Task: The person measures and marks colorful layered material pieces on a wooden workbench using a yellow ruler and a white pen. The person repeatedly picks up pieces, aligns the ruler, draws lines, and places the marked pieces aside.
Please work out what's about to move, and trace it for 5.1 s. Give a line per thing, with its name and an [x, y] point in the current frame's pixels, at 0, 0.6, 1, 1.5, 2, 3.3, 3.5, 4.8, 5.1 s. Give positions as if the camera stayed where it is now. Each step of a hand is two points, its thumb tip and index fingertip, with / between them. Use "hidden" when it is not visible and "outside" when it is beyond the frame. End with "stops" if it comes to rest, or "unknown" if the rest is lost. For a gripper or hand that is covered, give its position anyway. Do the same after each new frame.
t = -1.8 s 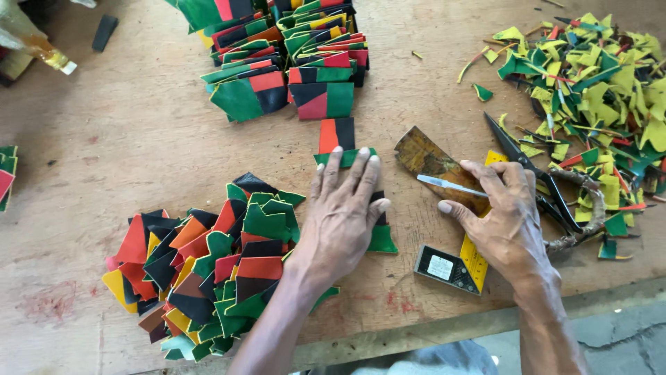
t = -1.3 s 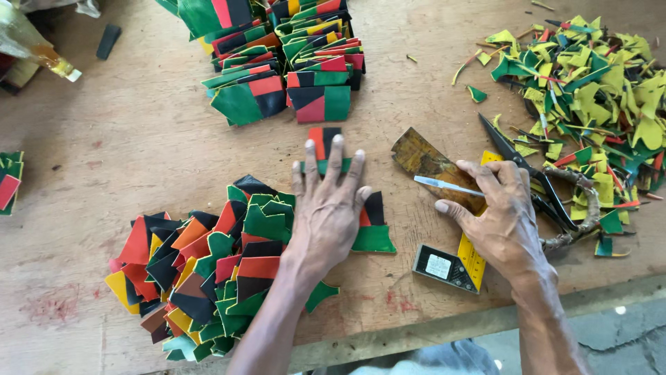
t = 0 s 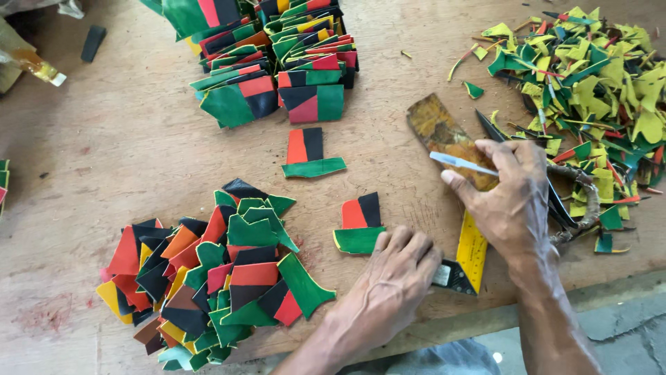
yellow try-square ruler with black handle: [471, 248] [406, 198] [419, 222] [377, 236] [383, 236] stops
white pen: [465, 164] [391, 270] [424, 327] [369, 322] [375, 330] [379, 332] [380, 332] [475, 247] [374, 306]
rusty rectangular metal plate: [451, 142] [421, 90] stops
orange and black patch with wide green band: [360, 225] [356, 213] [376, 212] [391, 206] [401, 207] [403, 208] [404, 209] [396, 211] [397, 215]
left hand: [420, 289]/[437, 255] [362, 279]/[364, 220] [356, 241]/[353, 216] [360, 233]/[354, 213] [359, 236]/[374, 191] [359, 237]/[375, 191] [366, 236]/[376, 192] [378, 239]/[382, 197] [376, 240]/[369, 181]
right hand: [445, 179]/[481, 145] [410, 280]/[382, 228] [415, 308]/[404, 265] [385, 318]/[367, 275] [394, 321]/[370, 278] [391, 324]/[373, 277] [391, 323]/[374, 277] [426, 243]/[422, 240] [387, 326]/[376, 270]

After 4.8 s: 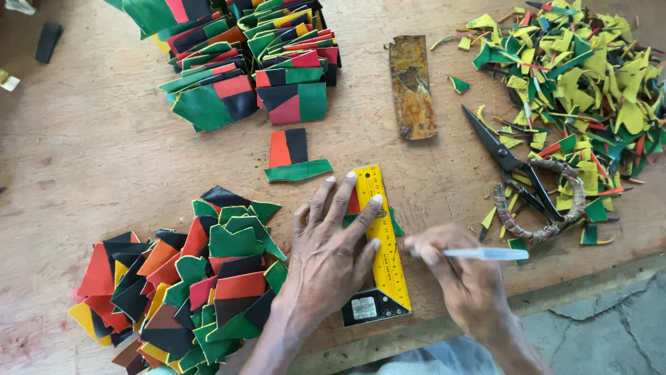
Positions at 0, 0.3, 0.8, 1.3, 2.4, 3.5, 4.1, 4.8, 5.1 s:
yellow try-square ruler with black handle: [383, 242] [384, 246] [439, 250] [465, 242] [391, 261] [397, 247] [396, 244] [457, 222] [447, 213]
white pen: [473, 253] [372, 314] [431, 335] [441, 335] [380, 357] [378, 351] [376, 350] [432, 332] [418, 270]
orange and black patch with wide green band: [393, 219] [394, 223] [385, 223] [366, 224] [389, 212] [391, 208] [392, 208] [374, 218] [369, 205]
left hand: [374, 245]/[377, 201] [373, 247]/[363, 187] [356, 239]/[373, 189] [356, 225]/[344, 197] [355, 251]/[358, 200] [351, 248]/[372, 204] [351, 246]/[372, 201] [365, 262]/[356, 178] [362, 246]/[349, 173]
right hand: [423, 249]/[420, 246] [386, 333]/[373, 277] [437, 331]/[426, 288] [434, 324]/[437, 280] [391, 348]/[378, 306] [372, 341]/[372, 295] [371, 341]/[369, 295] [421, 313]/[428, 271] [412, 286]/[426, 232]

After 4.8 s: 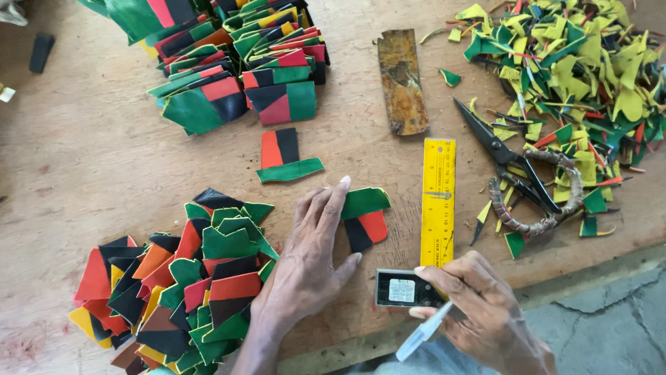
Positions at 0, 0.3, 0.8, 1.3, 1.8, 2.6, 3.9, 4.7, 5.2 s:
yellow try-square ruler with black handle: [437, 221] [426, 212] [426, 212] [426, 212] [426, 212] [426, 212] [427, 245] [384, 233] [387, 231]
white pen: [427, 329] [412, 267] [420, 101] [436, 163] [433, 163] [433, 164] [385, 330] [361, 321] [363, 323]
rusty rectangular metal plate: [403, 82] [403, 82] [399, 77] [415, 201] [414, 200] [415, 200] [414, 123] stops
orange and black patch with wide green band: [364, 217] [358, 203] [355, 197] [371, 206] [376, 204] [378, 205] [369, 202] [380, 193] [380, 192]
left hand: [357, 261]/[344, 176] [354, 244]/[336, 171] [349, 238]/[335, 174] [361, 250]/[370, 205] [368, 251]/[380, 208] [366, 250]/[383, 208] [356, 230]/[353, 187] [349, 228]/[359, 189] [349, 231]/[358, 189]
right hand: [416, 310]/[421, 268] [407, 283]/[419, 228] [428, 119]/[445, 121] [434, 186]/[433, 176] [433, 184]/[433, 175] [431, 184]/[431, 174] [410, 342]/[406, 299] [381, 322]/[366, 283] [381, 322]/[367, 282]

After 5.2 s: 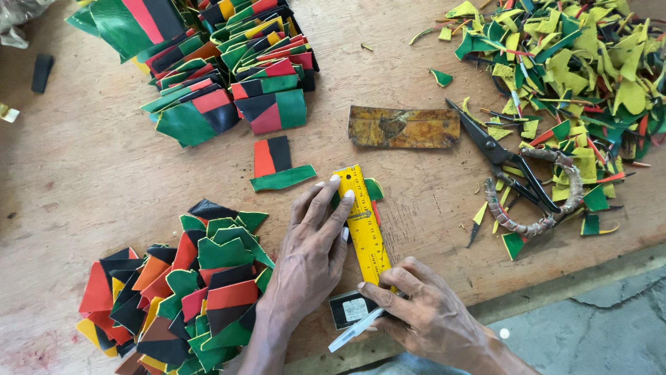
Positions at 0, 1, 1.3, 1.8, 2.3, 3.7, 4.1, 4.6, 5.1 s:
yellow try-square ruler with black handle: [367, 240] [369, 238] [369, 237] [370, 238] [369, 242] [408, 233] [410, 241] [430, 224] [405, 224]
white pen: [358, 328] [359, 326] [359, 326] [417, 306] [442, 206] [382, 318] [418, 350] [433, 336] [399, 312]
orange and black patch with wide green band: [373, 197] [373, 195] [374, 195] [374, 193] [373, 193] [388, 191] [393, 188] [410, 189] [271, 166]
left hand: [343, 236]/[350, 194] [343, 233]/[352, 195] [353, 236]/[351, 194] [365, 246]/[354, 194] [365, 245]/[358, 196] [356, 233]/[333, 184] [379, 204]/[364, 162] [391, 199]/[391, 167] [260, 182]/[231, 170]
right hand: [376, 328]/[361, 287] [376, 326]/[363, 288] [376, 325]/[363, 287] [401, 281]/[389, 256] [392, 197]/[389, 189] [397, 321]/[390, 280] [397, 333]/[399, 286] [401, 312]/[418, 269] [388, 306]/[392, 263]

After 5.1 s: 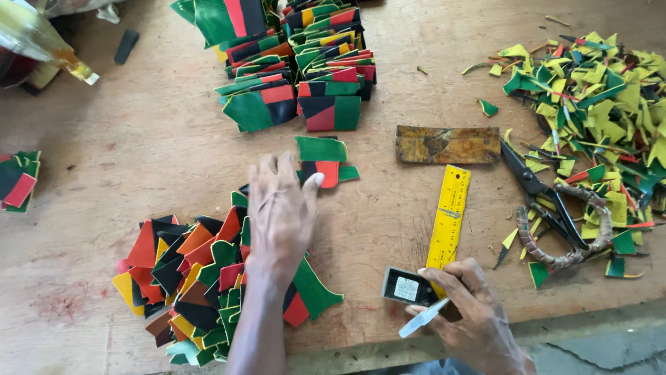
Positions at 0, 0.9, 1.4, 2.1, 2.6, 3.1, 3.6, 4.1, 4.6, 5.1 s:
yellow try-square ruler with black handle: [445, 231] [445, 230] [442, 224] [453, 225] [464, 227] stops
white pen: [426, 317] [427, 308] [424, 310] [432, 318] [474, 237] [484, 149] [454, 178] stops
rusty rectangular metal plate: [447, 145] [447, 145] [447, 145] [447, 145] [447, 145] [440, 152] [437, 187] stops
red and black patch with curved green top: [307, 295] [317, 296] [369, 245] [405, 214] [402, 199] [401, 182] [402, 190] stops
left hand: [316, 171]/[293, 156] [309, 296]/[325, 265] [368, 244]/[356, 232] [389, 256]/[392, 178] [393, 235]/[394, 184] [390, 225]/[384, 181] [389, 231]/[393, 193] stops
right hand: [414, 310]/[425, 269] [425, 308]/[424, 263] [420, 305]/[423, 260] [442, 309]/[431, 268] [482, 240]/[478, 199] [465, 185]/[479, 137] [443, 214]/[448, 166] stops

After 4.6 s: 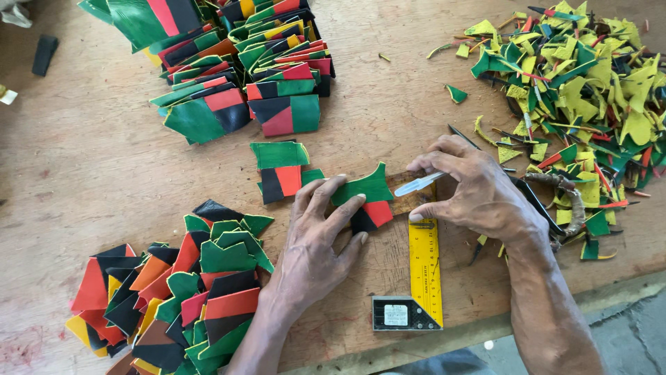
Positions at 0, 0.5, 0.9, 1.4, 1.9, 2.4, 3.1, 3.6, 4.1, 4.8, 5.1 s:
yellow try-square ruler with black handle: [425, 260] [425, 260] [425, 260] [425, 260] [425, 260] [425, 260] [425, 260] [438, 247] [387, 252] stops
white pen: [420, 182] [421, 182] [421, 182] [420, 183] [420, 182] [440, 150] [412, 269] [400, 328] [363, 346] stops
rusty rectangular metal plate: [402, 194] [402, 195] [401, 194] [401, 194] [401, 193] [388, 168] [400, 130] stops
red and black patch with curved green top: [367, 199] [368, 199] [367, 199] [368, 197] [369, 197] [372, 203] [368, 210] [371, 214] [380, 209] stops
left hand: [362, 240]/[362, 200] [359, 240]/[362, 202] [357, 241]/[361, 203] [354, 241]/[366, 204] [356, 242]/[366, 205] [359, 245]/[370, 209] [367, 248]/[367, 216] [360, 253]/[366, 223] [351, 245]/[364, 207] [352, 246]/[368, 216] [366, 254]/[369, 215]
right hand: [413, 220]/[411, 166] [414, 219]/[411, 167] [414, 218]/[410, 168] [414, 218]/[410, 166] [413, 219]/[410, 167] [419, 195]/[430, 146] [428, 303]/[421, 243] [420, 319]/[407, 279] [385, 332]/[360, 290] [388, 331]/[360, 289] [390, 330]/[361, 289]

